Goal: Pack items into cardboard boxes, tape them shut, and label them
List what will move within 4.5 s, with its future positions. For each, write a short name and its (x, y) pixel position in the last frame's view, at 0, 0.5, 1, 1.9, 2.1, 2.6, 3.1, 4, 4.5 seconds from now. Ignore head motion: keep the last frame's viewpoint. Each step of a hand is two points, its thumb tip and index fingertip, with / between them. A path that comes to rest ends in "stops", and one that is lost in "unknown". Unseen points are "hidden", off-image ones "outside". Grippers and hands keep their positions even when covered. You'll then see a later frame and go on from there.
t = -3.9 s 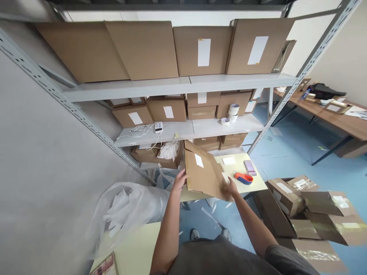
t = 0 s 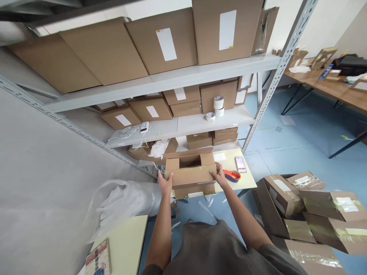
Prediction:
brown cardboard box: (191, 173) (190, 175) (188, 179) (186, 177) (189, 178) (202, 177) (214, 176) (212, 178) (211, 178)
orange and blue tape dispenser: (232, 176) (232, 176) (232, 176) (230, 175) (231, 175) (236, 174) (229, 174) (214, 173) (215, 172)
left hand: (171, 173)/(159, 169) (176, 168)/(170, 155) (172, 170)/(170, 169) (169, 174)/(169, 174) (172, 174)/(171, 175) unknown
right hand: (210, 171)/(215, 160) (210, 175)/(214, 166) (208, 176)/(213, 167) (223, 174)/(225, 172) (227, 178)/(228, 176) (238, 176)/(241, 176) unknown

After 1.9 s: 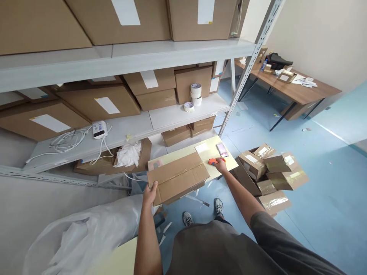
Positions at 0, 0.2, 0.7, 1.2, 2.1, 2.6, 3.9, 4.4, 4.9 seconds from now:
brown cardboard box: (178, 178) (181, 178) (194, 173) (206, 168) (205, 170) (208, 171) stops
orange and blue tape dispenser: (216, 162) (216, 161) (223, 158) (218, 160) (205, 165) (206, 164) (199, 163) (193, 166) (193, 167)
right hand: (213, 163)/(214, 160) (216, 166)/(216, 164) (225, 161)/(227, 161) unknown

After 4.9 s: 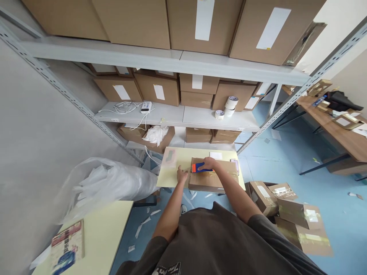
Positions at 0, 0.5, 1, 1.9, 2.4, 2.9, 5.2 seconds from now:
brown cardboard box: (212, 176) (212, 175) (214, 175) (217, 172) (218, 171) (219, 171) (201, 159)
orange and blue tape dispenser: (200, 167) (200, 168) (228, 169) (249, 175) (238, 179) hidden (238, 183)
right hand: (197, 171)/(203, 166) (198, 171)/(204, 166) (225, 171)/(232, 170) (247, 177)/(252, 174) (236, 181)/(237, 181) (236, 173)/(234, 174) (219, 165)/(220, 166)

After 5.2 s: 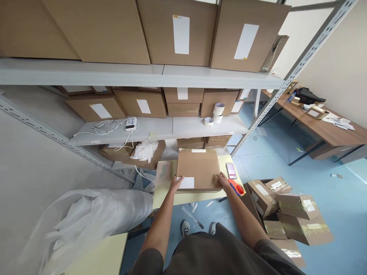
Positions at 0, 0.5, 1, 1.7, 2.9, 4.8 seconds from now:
brown cardboard box: (198, 170) (199, 168) (199, 169) (203, 167) (206, 172) (205, 173)
right hand: (217, 174)/(219, 173) (234, 170)/(226, 169) (229, 172)/(223, 172) (210, 176)/(211, 166) (211, 164)/(209, 153) unknown

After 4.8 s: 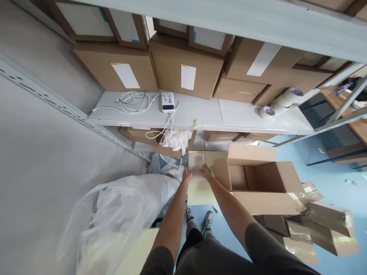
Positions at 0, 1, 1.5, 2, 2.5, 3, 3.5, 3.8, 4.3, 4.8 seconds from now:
brown cardboard box: (259, 180) (259, 180) (259, 180) (259, 180) (257, 180) (240, 176) (234, 176) (228, 177) (229, 171) (227, 168)
flat pink wrapped packet: (197, 163) (232, 164) (262, 166) (262, 175) (206, 165) (206, 165) (206, 165) hidden hidden hidden

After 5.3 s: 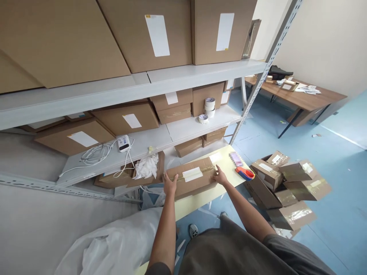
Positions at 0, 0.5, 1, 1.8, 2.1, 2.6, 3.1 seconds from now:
brown cardboard box: (192, 177) (197, 174) (206, 172) (207, 172) (209, 172) (213, 173) (217, 172)
orange and blue tape dispenser: (245, 173) (245, 173) (239, 172) (239, 167) (219, 166) (208, 170) (210, 170)
left hand: (176, 174)/(165, 173) (183, 171)/(171, 172) (195, 167)/(183, 169) (195, 168)/(183, 170) (195, 169)/(184, 170) (194, 169)/(185, 169) (211, 162)/(210, 163)
right hand: (211, 176)/(214, 166) (219, 170)/(219, 161) (247, 163)/(247, 157) (244, 167)/(243, 165) (227, 166)/(225, 162) (214, 171)/(214, 170) (217, 172)/(215, 171)

